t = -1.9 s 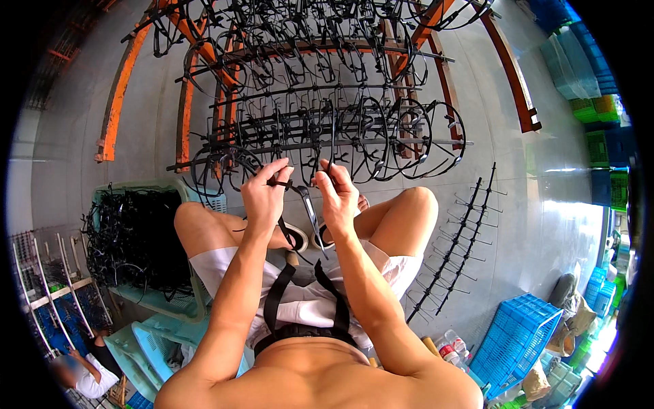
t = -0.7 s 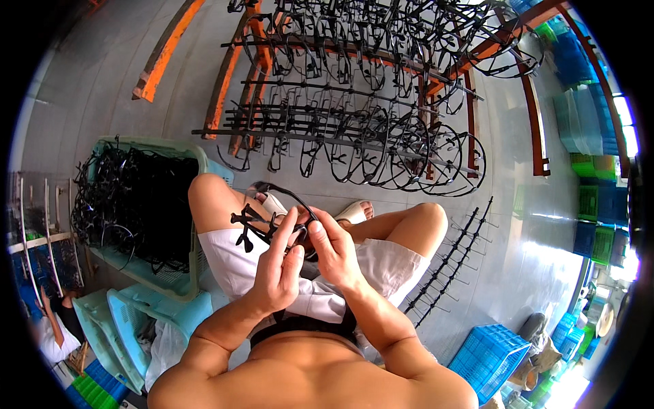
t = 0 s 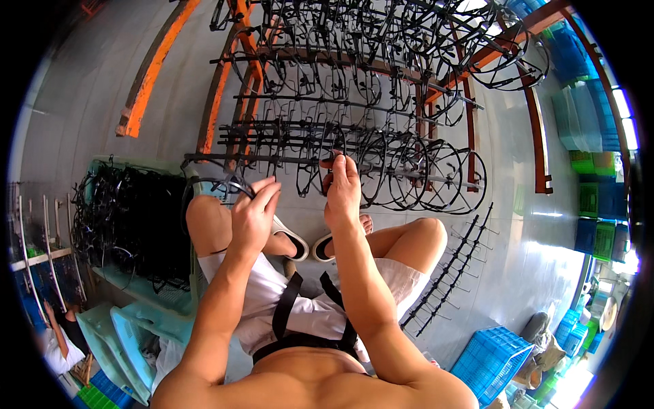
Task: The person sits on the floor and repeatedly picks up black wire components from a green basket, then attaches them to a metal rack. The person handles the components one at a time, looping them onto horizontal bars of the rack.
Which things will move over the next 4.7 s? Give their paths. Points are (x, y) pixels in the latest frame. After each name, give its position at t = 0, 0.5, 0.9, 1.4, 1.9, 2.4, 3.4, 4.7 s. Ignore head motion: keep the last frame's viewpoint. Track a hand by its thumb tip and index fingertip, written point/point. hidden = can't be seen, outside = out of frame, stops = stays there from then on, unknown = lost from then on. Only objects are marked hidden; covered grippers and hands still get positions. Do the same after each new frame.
black plastic headband: (217, 182) (217, 181) (217, 179) (219, 166) (218, 169) (218, 183) (338, 199) (294, 154)
black plastic headband: (202, 189) (202, 188) (202, 186) (202, 176) (204, 178) (208, 186) (186, 250) (195, 156)
right hand: (342, 156)/(331, 154) (344, 153)/(332, 147) (340, 156)/(331, 149) (320, 194)/(330, 174) (321, 187)/(330, 172) (333, 214)/(350, 184) (356, 205)/(340, 204) (281, 188)/(286, 168)

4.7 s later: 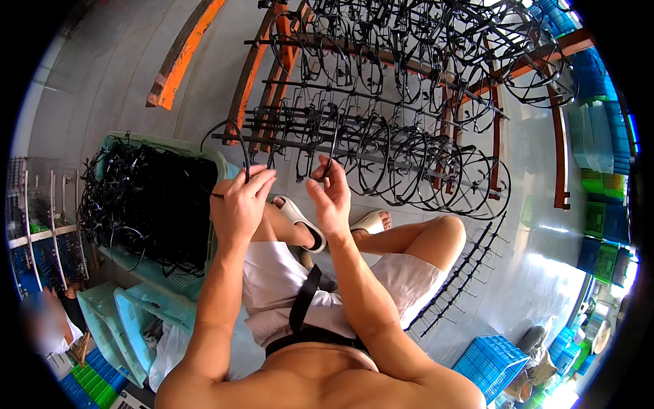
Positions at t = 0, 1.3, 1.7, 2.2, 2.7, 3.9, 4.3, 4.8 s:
black plastic headband: (333, 145) (375, 153) (359, 160) hidden hidden hidden hidden hidden
black plastic headband: (227, 138) (225, 138) (273, 199) (271, 194) (269, 184) (284, 144) (291, 139) (292, 140)
left hand: (271, 182)/(270, 174) (270, 176)/(268, 168) (281, 244)/(288, 239) (294, 241)/(287, 227) (244, 183)/(240, 167) (271, 184)/(266, 173) (271, 175)/(272, 166) (272, 172)/(274, 166)
right hand: (314, 178)/(320, 159) (374, 174)/(362, 181) (294, 227)/(294, 209) (281, 216)/(279, 204) (306, 206)/(283, 213) (293, 154)/(285, 147) (286, 178)/(289, 162) (282, 179)/(281, 167)

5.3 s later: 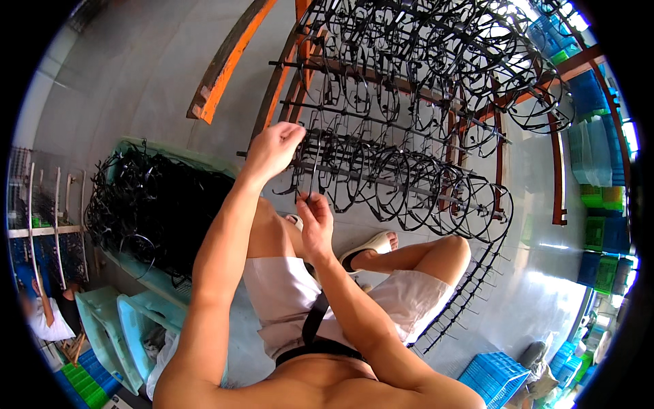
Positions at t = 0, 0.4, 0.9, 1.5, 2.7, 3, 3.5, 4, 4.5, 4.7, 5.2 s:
black metal hook bar loaded with headbands: (374, 180) (374, 180) (374, 180) (384, 179) outside outside (432, 22) stops
gray metal bar with wire hooks: hidden hidden hidden hidden hidden hidden hidden hidden hidden (441, 181) (379, 176)
left hand: (301, 131)/(299, 135) (313, 131)/(317, 139) (301, 124)/(299, 124) (264, 156)/(260, 151) unknown
right hand: (300, 201)/(301, 197) (297, 203)/(298, 199) (304, 213)/(312, 195) (481, 218)/(490, 207) unknown

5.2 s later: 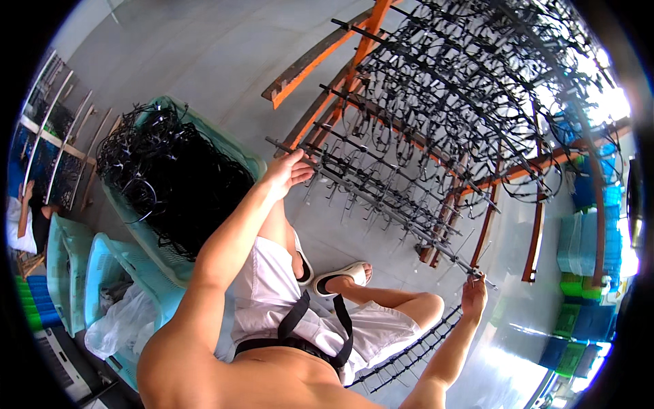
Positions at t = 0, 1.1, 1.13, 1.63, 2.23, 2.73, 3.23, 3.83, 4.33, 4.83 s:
gray metal bar with wire hooks: (378, 207) (398, 223) (398, 223) (370, 199) stops
bunch of black plastic headbands: hidden hidden hidden hidden (168, 141) (182, 152) (211, 221) (189, 198) (201, 193) (201, 193)
left hand: (301, 150)/(306, 156) (294, 157)/(301, 160) (294, 158)/(302, 160) (226, 167)/(228, 169) (167, 154)/(157, 132) (178, 167)/(179, 148) (214, 244)/(216, 222) (175, 222)/(186, 236) (195, 202)/(191, 195) (199, 202)/(196, 196)
right hand: (485, 278)/(481, 273) (465, 267)/(460, 261) (464, 269)/(461, 262) (445, 307)/(444, 306) (336, 288)/(338, 283) (311, 256)/(312, 251) (228, 243)/(210, 203) (195, 211)/(206, 194) (217, 191)/(219, 192) (211, 197)/(216, 198)

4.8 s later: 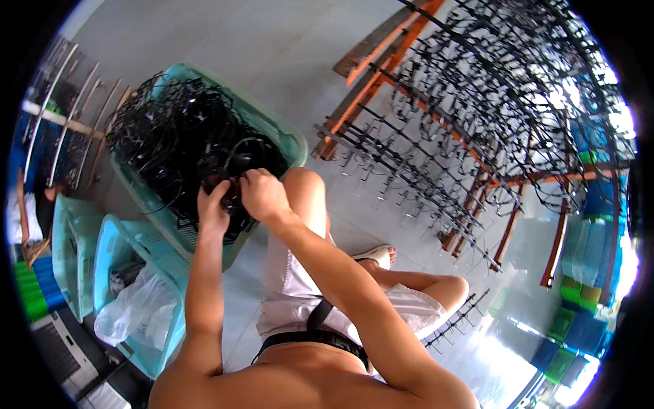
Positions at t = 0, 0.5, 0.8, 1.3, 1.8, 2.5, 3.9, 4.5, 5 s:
bunch of black plastic headbands: (230, 174) (224, 177) (221, 176) (241, 169) (254, 187) (274, 131) (314, 138) (302, 138) (315, 127)
black plastic headband: hidden hidden hidden (275, 164) (301, 173) (354, 131) stops
left hand: (227, 183)/(223, 176) (224, 183)/(224, 170) (226, 185)/(228, 168) (263, 195)/(253, 171) (275, 222)/(273, 194) (304, 154)/(303, 146) (337, 185)/(333, 163) (339, 181)/(331, 158) (341, 176)/(336, 151)
right hand: (242, 179)/(246, 179) (257, 159)/(248, 161) (284, 138)/(269, 143) (299, 140)/(269, 152) (328, 147)/(306, 152) (360, 122)/(364, 122) (358, 139)/(362, 139) (360, 144)/(364, 146) (362, 137)/(365, 140)

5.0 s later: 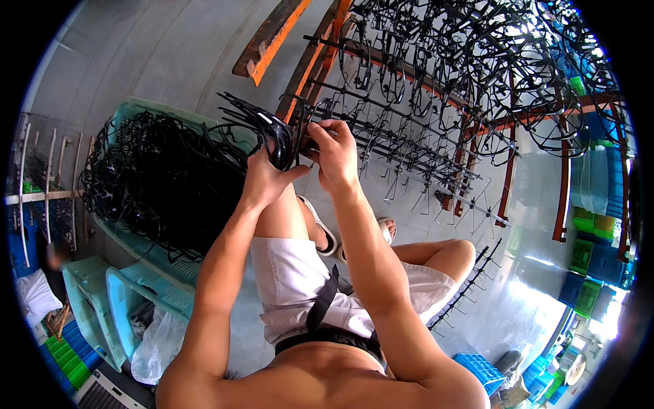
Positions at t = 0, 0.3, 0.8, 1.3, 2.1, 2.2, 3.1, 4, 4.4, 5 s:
bunch of black plastic headbands: (261, 128) (232, 145) (239, 190) (231, 235) (278, 241) (277, 232) (290, 197) (287, 198) (286, 174) (293, 169)
black plastic headband: (301, 123) (309, 141) (314, 136) stops
black plastic headband: hidden hidden hidden (288, 213) (394, 150) (391, 143) (358, 143) (351, 148) (351, 146) (353, 142)
left hand: (304, 171)/(292, 145) (267, 161)/(265, 155) (272, 215)/(269, 193) (267, 259)/(270, 240) (336, 221)/(329, 193) (321, 208)/(311, 183) (341, 196)/(332, 178) (347, 187)/(334, 180) (344, 184)/(332, 186) (344, 184)/(339, 181)
right hand: (313, 123)/(319, 125) (317, 126)/(325, 116) (262, 201)/(262, 181) (303, 209)/(285, 208) (427, 138)/(422, 148) (425, 132)/(416, 141) (359, 136)/(353, 143) (357, 147)/(353, 151) (360, 138)/(351, 142) (358, 137)/(350, 140)

